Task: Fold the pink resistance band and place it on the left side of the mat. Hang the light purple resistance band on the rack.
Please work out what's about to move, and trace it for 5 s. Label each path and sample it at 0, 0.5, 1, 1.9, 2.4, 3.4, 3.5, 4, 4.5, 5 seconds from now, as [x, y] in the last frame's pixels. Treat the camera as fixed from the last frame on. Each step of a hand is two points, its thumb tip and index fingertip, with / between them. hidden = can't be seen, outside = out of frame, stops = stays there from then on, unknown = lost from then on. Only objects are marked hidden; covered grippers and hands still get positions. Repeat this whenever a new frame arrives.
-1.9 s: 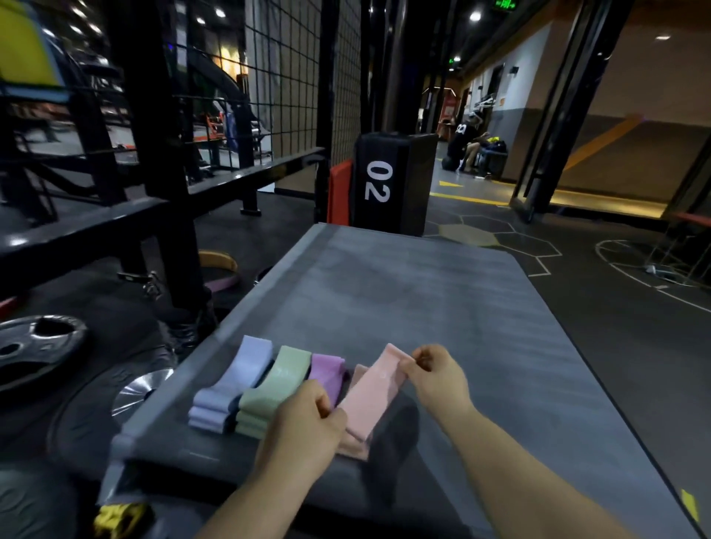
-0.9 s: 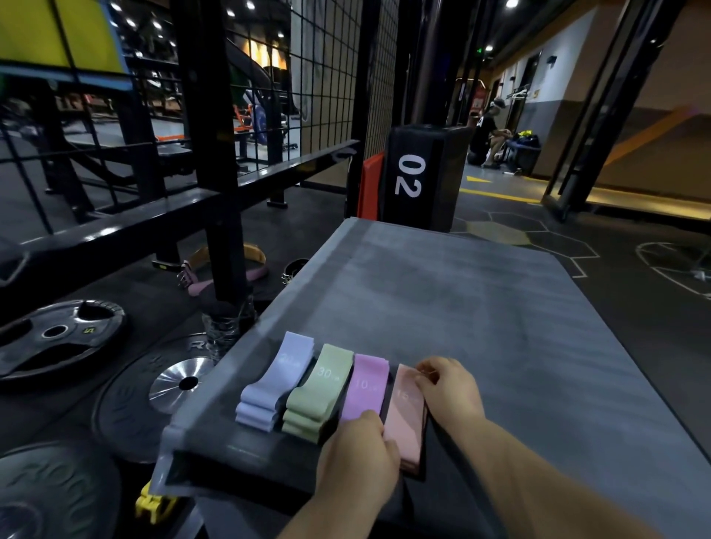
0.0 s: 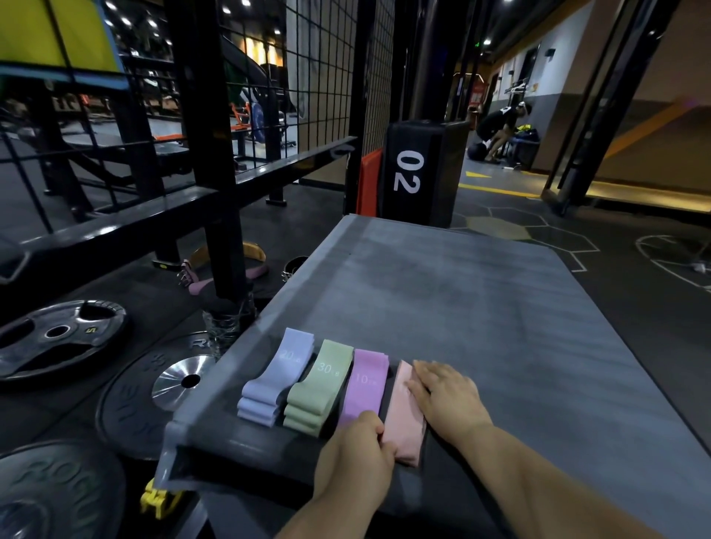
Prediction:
pink resistance band: [404, 413] [409, 428] stops
light purple resistance band: [281, 366] [281, 366] [281, 366] [277, 364] [272, 357] [164, 370] [123, 367] outside outside outside
left hand: [393, 431]/[382, 421] [390, 424]/[375, 416] [282, 411]/[271, 415] [282, 398]/[254, 388] [280, 341]/[267, 349] [147, 328]/[129, 303] [103, 313]/[68, 311] outside outside outside
right hand: [410, 377]/[414, 357] [417, 363]/[420, 344] [382, 370]/[379, 365] [292, 362]/[274, 351] [285, 343]/[268, 320] [155, 347]/[196, 292] [85, 345]/[141, 290] outside outside outside

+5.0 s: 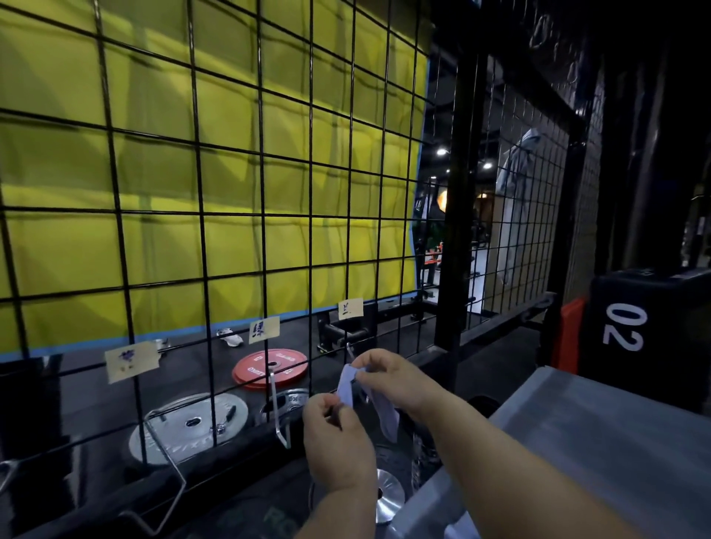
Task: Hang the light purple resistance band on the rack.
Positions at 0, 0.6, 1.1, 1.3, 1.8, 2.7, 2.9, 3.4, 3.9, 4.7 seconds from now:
light purple resistance band: [353, 387] [359, 402] [376, 416] [383, 436] [376, 398] [378, 427] [371, 441] [381, 441] [375, 419] [374, 432]
left hand: [337, 410]/[338, 401] [356, 395]/[354, 384] [374, 408]/[358, 375] [366, 394]/[363, 367] [357, 381]/[371, 378] [366, 405]/[369, 376] [357, 399]/[368, 379] [354, 380]/[368, 383] [354, 384]/[368, 390] [359, 388]/[361, 379]
right hand: [356, 374]/[352, 370] [359, 381]/[358, 388] [374, 389]/[356, 396] [376, 392]/[353, 401] [383, 385]/[377, 393] [380, 405]/[370, 423] [376, 408]/[368, 426] [376, 393]/[367, 419] [379, 400]/[382, 424] [372, 415]/[369, 437]

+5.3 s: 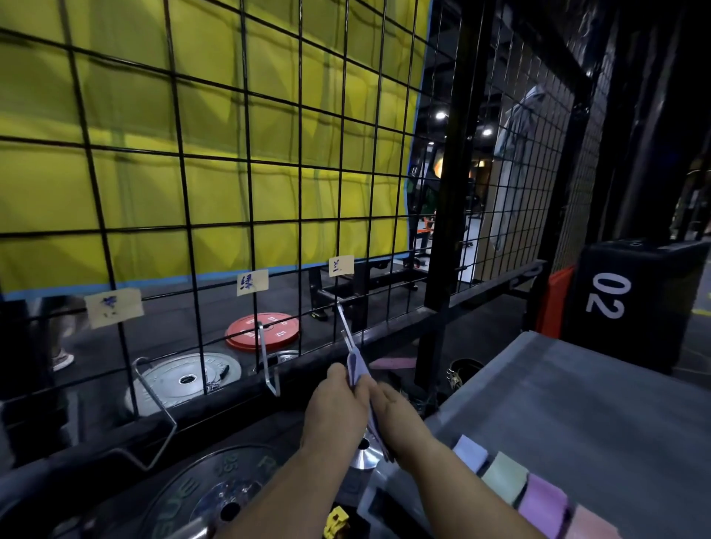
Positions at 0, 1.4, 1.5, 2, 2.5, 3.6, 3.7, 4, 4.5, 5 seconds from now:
light purple resistance band: [362, 383] [367, 409] [367, 408] [348, 390] stops
light purple resistance band: [469, 453] [469, 453] [469, 453] [469, 453] [443, 451] [405, 474] [395, 479] [358, 455] [317, 360] [327, 330]
left hand: [365, 371]/[355, 384] [366, 428]/[361, 439] [367, 433]/[364, 442] [387, 470]/[384, 487] [403, 467]/[397, 485] [428, 425]/[400, 438] [420, 415]/[397, 435] [370, 385]/[366, 401] [328, 350]/[330, 359] [330, 350]/[331, 343]
right hand: [365, 379]/[353, 399] [379, 438]/[379, 455] [377, 438]/[377, 453] [437, 459]/[435, 459] [448, 464]/[449, 470] [428, 390]/[417, 403] [422, 384]/[408, 394] [394, 380]/[406, 392] [349, 351]/[351, 332] [345, 325]/[341, 313]

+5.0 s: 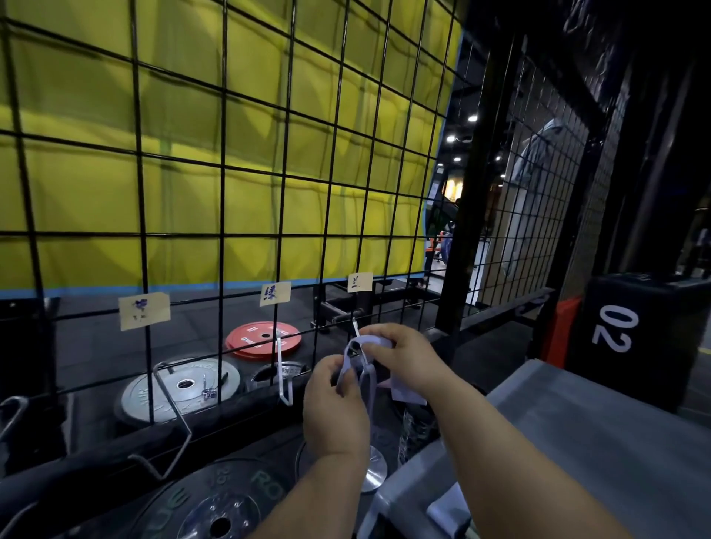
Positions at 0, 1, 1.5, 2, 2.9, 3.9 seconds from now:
light purple resistance band: [369, 395] [385, 412] [384, 410] [375, 417] [399, 395] [374, 385]
light purple resistance band: [369, 350] [394, 407] [388, 405] [381, 413] [406, 389] [381, 383]
left hand: [345, 367]/[346, 359] [370, 394]/[377, 380] [373, 388]/[370, 367] [370, 353]/[378, 355] [367, 356]/[378, 358] [375, 392]/[360, 365]
right hand: [361, 342]/[357, 329] [392, 370]/[376, 373] [389, 367]/[365, 385] [381, 368]/[355, 384] [384, 361]/[377, 379] [374, 432]/[362, 446]

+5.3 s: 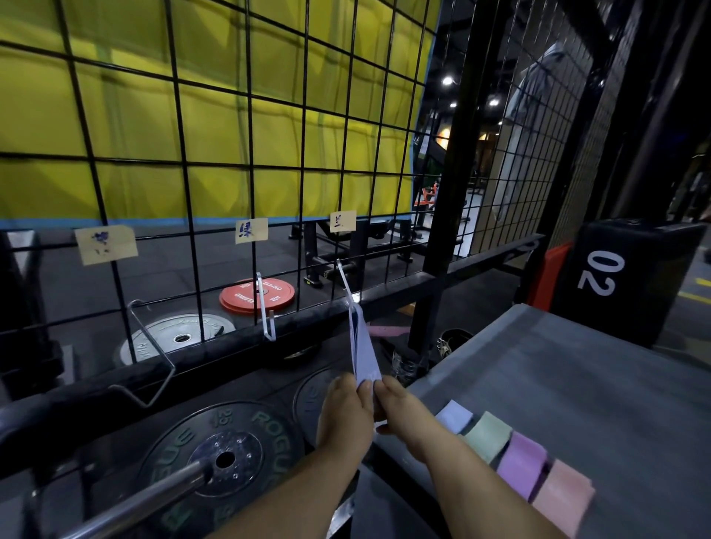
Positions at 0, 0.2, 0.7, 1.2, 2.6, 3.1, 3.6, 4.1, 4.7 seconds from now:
light purple resistance band: [361, 347] [362, 348] [364, 353] [356, 362] [344, 333] stops
light purple resistance band: [366, 349] [366, 351] [369, 355] [360, 364] [349, 333] stops
light purple resistance band: [452, 417] [452, 417] [452, 417] [452, 417] [442, 411] [423, 408] [440, 407] [400, 366] [333, 295]
left hand: [364, 373]/[358, 388] [364, 377]/[361, 397] [370, 386]/[367, 399] [358, 389]/[360, 406] [391, 422]/[390, 436] [435, 426]/[425, 393] [439, 410]/[424, 405] [390, 353]/[386, 362] [338, 308]/[337, 318]
right hand: [372, 383]/[367, 390] [376, 383]/[372, 392] [377, 388]/[376, 400] [368, 390]/[360, 401] [430, 419]/[427, 425] [427, 380]/[440, 395] [439, 373]/[458, 383] [397, 360]/[424, 362] [368, 302]/[362, 297]

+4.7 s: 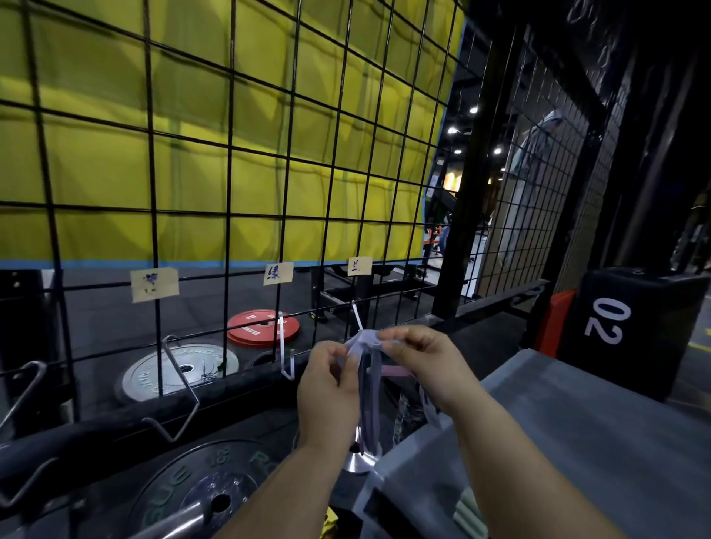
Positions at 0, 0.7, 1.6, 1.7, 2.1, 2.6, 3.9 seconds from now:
light purple resistance band: [370, 400] [370, 400] [370, 400] [370, 400] [387, 376] [381, 373] [387, 365]
light purple resistance band: [373, 400] [373, 400] [373, 400] [373, 400] [389, 376] [384, 373] [389, 365]
light purple resistance band: [366, 345] [359, 326] [379, 359] [379, 363] [391, 391] [388, 393] [392, 385]
left hand: [354, 349]/[354, 359] [341, 331]/[346, 335] [361, 359]/[370, 351] [365, 361]/[371, 350] [378, 362]/[374, 340] [372, 348]/[383, 333] [367, 332]/[377, 336]
right hand: [383, 345]/[378, 340] [374, 325]/[359, 318] [388, 359]/[377, 362] [386, 359]/[375, 361] [390, 352]/[363, 370] [387, 350]/[360, 367] [378, 344]/[363, 362]

